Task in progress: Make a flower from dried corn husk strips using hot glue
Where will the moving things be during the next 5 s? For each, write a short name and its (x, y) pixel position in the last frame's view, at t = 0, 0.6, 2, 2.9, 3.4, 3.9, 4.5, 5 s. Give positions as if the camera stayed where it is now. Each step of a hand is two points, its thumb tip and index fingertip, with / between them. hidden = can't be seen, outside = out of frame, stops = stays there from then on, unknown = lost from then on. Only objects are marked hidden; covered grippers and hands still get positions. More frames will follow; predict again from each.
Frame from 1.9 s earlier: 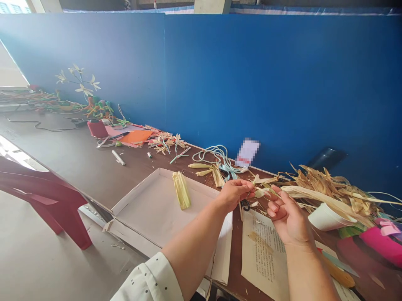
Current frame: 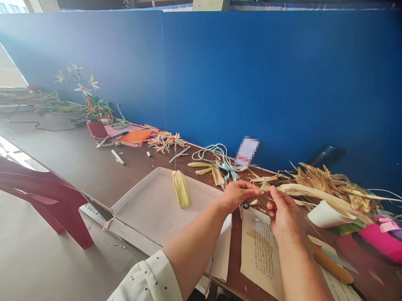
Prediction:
left hand: (264, 192)/(259, 192) (264, 193)/(256, 193) (266, 198)/(259, 196) stops

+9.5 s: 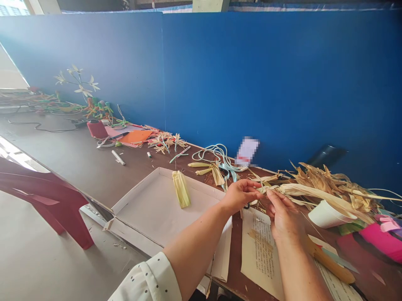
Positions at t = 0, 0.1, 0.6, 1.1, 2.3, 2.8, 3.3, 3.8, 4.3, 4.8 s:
small corn husk flower: (263, 189) (263, 189) (264, 189) (264, 190) (262, 188) (263, 188) (253, 178) (248, 173) stops
yellow hot glue gun: (323, 259) (323, 259) (323, 259) (323, 259) (323, 259) (297, 210) (285, 187) (271, 194) stops
left hand: (267, 195)/(260, 187) (267, 195)/(261, 187) (267, 197)/(262, 192) (266, 196)/(261, 192) (265, 194)/(259, 191) (267, 197)/(260, 193) (257, 184)/(252, 183) (252, 178)/(247, 179) stops

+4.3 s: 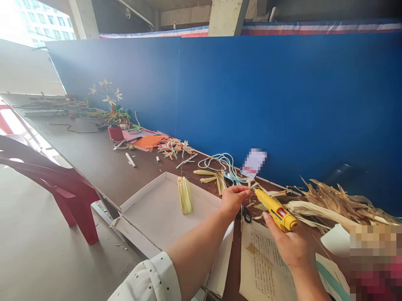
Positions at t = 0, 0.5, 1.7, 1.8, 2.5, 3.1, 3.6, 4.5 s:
yellow hot glue gun: (277, 211) (276, 212) (276, 212) (276, 212) (274, 212) (274, 211) (281, 219) (296, 270)
right hand: (267, 213)/(273, 214) (265, 213)/(272, 213) (266, 213)/(273, 214) (266, 213)/(273, 214) (264, 213)/(272, 213) (264, 213)/(273, 214) (274, 222)/(283, 223) (296, 240)/(299, 232)

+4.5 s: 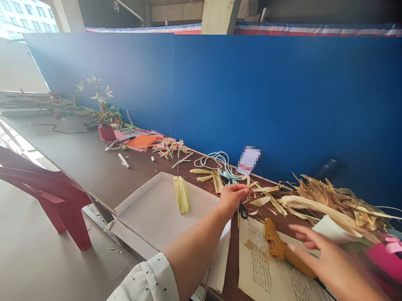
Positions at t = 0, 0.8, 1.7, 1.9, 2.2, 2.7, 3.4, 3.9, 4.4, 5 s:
left hand: (253, 188)/(250, 189) (256, 193)/(251, 192) (255, 195)/(251, 194) (253, 195)/(251, 194) (251, 196)/(252, 194) (250, 196)/(251, 195) (251, 197)/(251, 197) (250, 197)/(250, 197) stops
right hand: (289, 232)/(291, 225) (255, 189)/(255, 190) (255, 191)/(256, 192) (254, 191)/(255, 193) (254, 192)/(255, 194) (253, 192)/(253, 193) (254, 193)/(255, 194) (254, 194)/(254, 194) stops

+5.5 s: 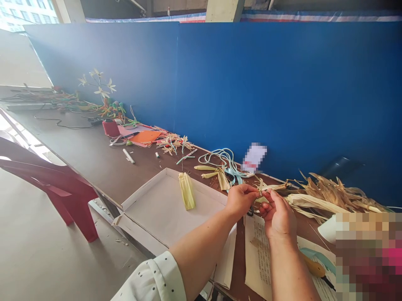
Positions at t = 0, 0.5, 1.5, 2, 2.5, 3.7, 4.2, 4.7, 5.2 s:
small corn husk flower: (261, 187) (254, 181) (255, 182) (256, 183) (258, 183) (257, 181) (257, 179) (262, 182) (264, 185)
small corn husk petal strip: hidden hidden hidden (257, 206) (266, 190) (267, 187) (272, 187) stops
left hand: (260, 193)/(258, 193) (253, 186)/(252, 185) (253, 187)/(253, 187) (255, 188)/(254, 188) (258, 187)/(255, 189) (262, 184)/(255, 187) (261, 183)/(255, 185) (265, 187)/(259, 188) (266, 190)/(260, 190)
right hand: (270, 191)/(268, 188) (294, 197)/(300, 194) (273, 200)/(272, 203) (259, 205)/(261, 205) (272, 194)/(271, 186) (273, 192)/(273, 185) (278, 191)/(281, 186) (269, 189)/(264, 192) (269, 191)/(270, 192)

